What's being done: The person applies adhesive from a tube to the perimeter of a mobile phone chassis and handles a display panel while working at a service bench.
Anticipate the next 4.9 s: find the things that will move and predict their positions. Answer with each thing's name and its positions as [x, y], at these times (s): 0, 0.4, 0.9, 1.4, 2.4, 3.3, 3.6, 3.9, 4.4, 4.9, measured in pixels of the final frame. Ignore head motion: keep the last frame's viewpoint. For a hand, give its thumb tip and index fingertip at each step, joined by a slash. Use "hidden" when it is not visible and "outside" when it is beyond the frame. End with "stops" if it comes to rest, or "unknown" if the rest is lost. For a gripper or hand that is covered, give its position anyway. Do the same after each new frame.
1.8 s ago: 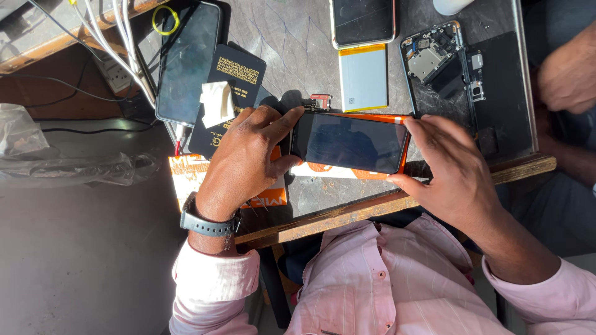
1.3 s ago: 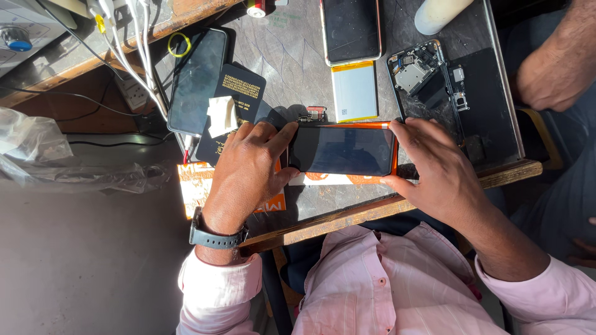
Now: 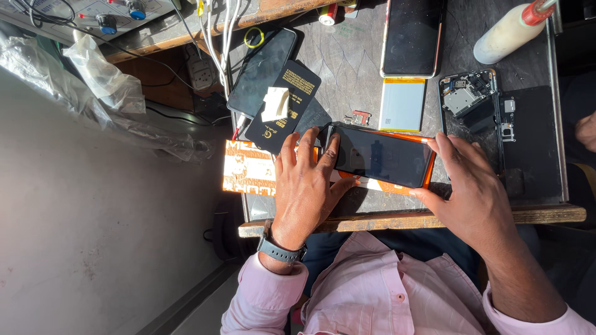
left hand: [355, 181]/[337, 135] [366, 179]/[336, 129] [372, 182]/[340, 131] [375, 182]/[347, 135] [397, 183]/[370, 132] [435, 195]/[400, 137] [452, 200]/[423, 138] [438, 204]/[426, 145] [384, 188]/[378, 133] [376, 188]/[384, 142]
right hand: [417, 193]/[440, 132] [417, 193]/[440, 133] [417, 191]/[439, 132] [416, 191]/[437, 133] [416, 191]/[437, 132] [415, 190]/[437, 133] [433, 182]/[439, 131] [418, 192]/[438, 136] stops

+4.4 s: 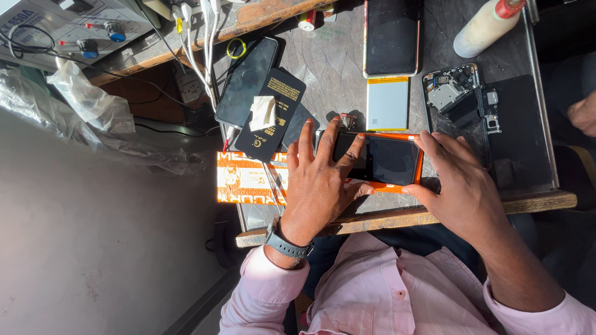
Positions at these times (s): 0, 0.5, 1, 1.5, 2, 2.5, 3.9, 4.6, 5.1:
left hand: [374, 189]/[363, 134] [366, 189]/[370, 143] [362, 189]/[354, 143] [330, 200]/[310, 171] [341, 204]/[327, 179] [365, 205]/[349, 178] [409, 217]/[404, 186] [336, 178]/[316, 134] [345, 174]/[322, 134]
right hand: [407, 190]/[423, 129] [408, 189]/[424, 128] [408, 190]/[423, 129] [409, 190]/[421, 132] [405, 189]/[419, 132] [405, 191]/[421, 130] [411, 189]/[422, 132] [411, 194]/[427, 152] [405, 201]/[420, 166]

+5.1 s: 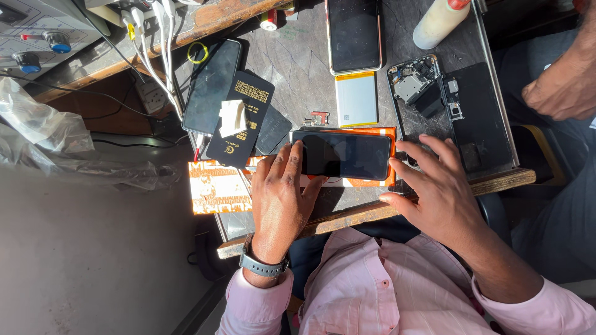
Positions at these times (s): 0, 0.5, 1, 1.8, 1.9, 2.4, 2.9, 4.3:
phone chassis with black display: [341, 154] [337, 157] [327, 158] stops
left hand: [323, 179]/[296, 140] [321, 182]/[298, 141] [306, 186]/[296, 131] [300, 183]/[294, 133] stops
right hand: [384, 198]/[394, 163] [349, 190]/[353, 137] [345, 188]/[347, 137] [347, 186]/[349, 135] [346, 188]/[349, 135] [347, 187]/[354, 134] stops

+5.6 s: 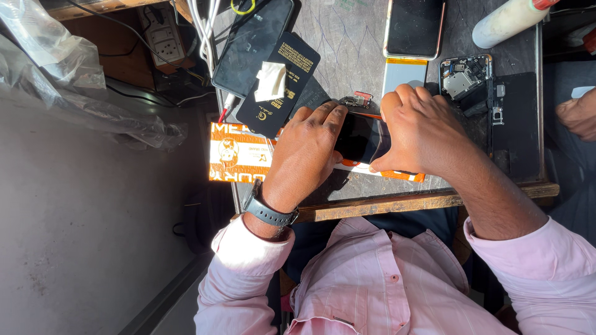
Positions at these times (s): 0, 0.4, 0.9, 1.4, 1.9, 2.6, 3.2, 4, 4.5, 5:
phone chassis with black display: [364, 139] [365, 138] [364, 138] [365, 140] [377, 142] [389, 143] stops
left hand: [333, 157]/[342, 107] [334, 155]/[343, 107] [334, 157]/[343, 108] [334, 159]/[342, 108] [356, 172]/[372, 129] [392, 180]/[392, 142] [380, 159]/[344, 116] [426, 167]/[396, 118] [454, 180]/[415, 123] [439, 181]/[429, 127]
right hand: [374, 176]/[397, 121] [374, 176]/[396, 121] [374, 175]/[394, 121] [374, 176]/[394, 121] [387, 180]/[408, 113] [406, 181]/[431, 124] [412, 178]/[443, 121] [410, 176]/[443, 124] [425, 171]/[442, 125] [416, 179]/[443, 123]

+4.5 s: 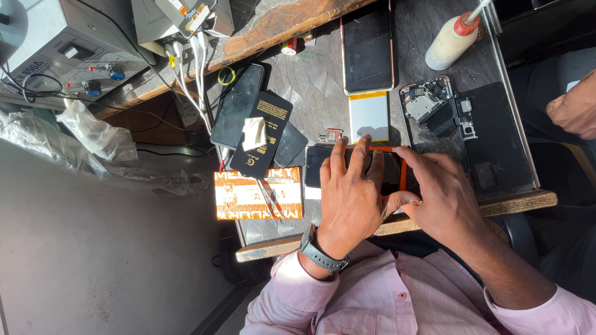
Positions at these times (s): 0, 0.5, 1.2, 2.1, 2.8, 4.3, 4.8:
phone chassis with black display: [354, 170] [352, 173] [351, 172] [359, 183] [366, 198] [362, 186] [355, 186]
left hand: [417, 200]/[376, 151] [399, 203]/[381, 155] [320, 179]/[302, 146] [307, 187]/[302, 159] [304, 199]/[297, 166] [305, 188]/[301, 166] [312, 205]/[316, 169]
right hand: [403, 191]/[403, 148] [396, 200]/[404, 146] [388, 202]/[383, 152] [412, 220]/[409, 148] [431, 240]/[441, 165] [400, 187]/[396, 174] [380, 205]/[378, 188]

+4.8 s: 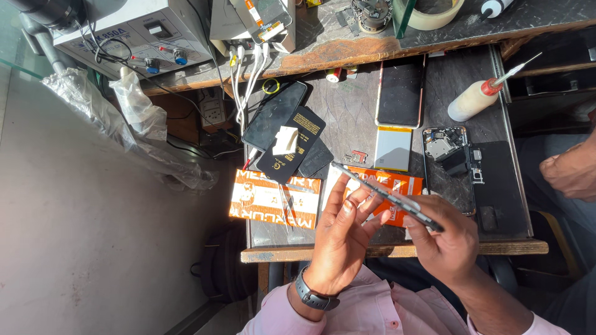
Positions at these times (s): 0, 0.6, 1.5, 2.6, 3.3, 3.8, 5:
phone chassis with black display: [387, 196] [363, 208] [388, 207] [382, 200] [378, 196] [374, 199] [379, 203]
left hand: [347, 204]/[351, 176] [335, 198]/[368, 175] [352, 220]/[330, 172] [348, 217]/[349, 161] [349, 216]/[351, 166] [341, 219]/[344, 168] [301, 216]/[294, 195]
right hand: [406, 218]/[407, 202] [380, 252]/[374, 227] [465, 216]/[435, 199] [438, 193]/[413, 180] [416, 219]/[422, 166] [417, 223]/[424, 177] [419, 230]/[426, 184]

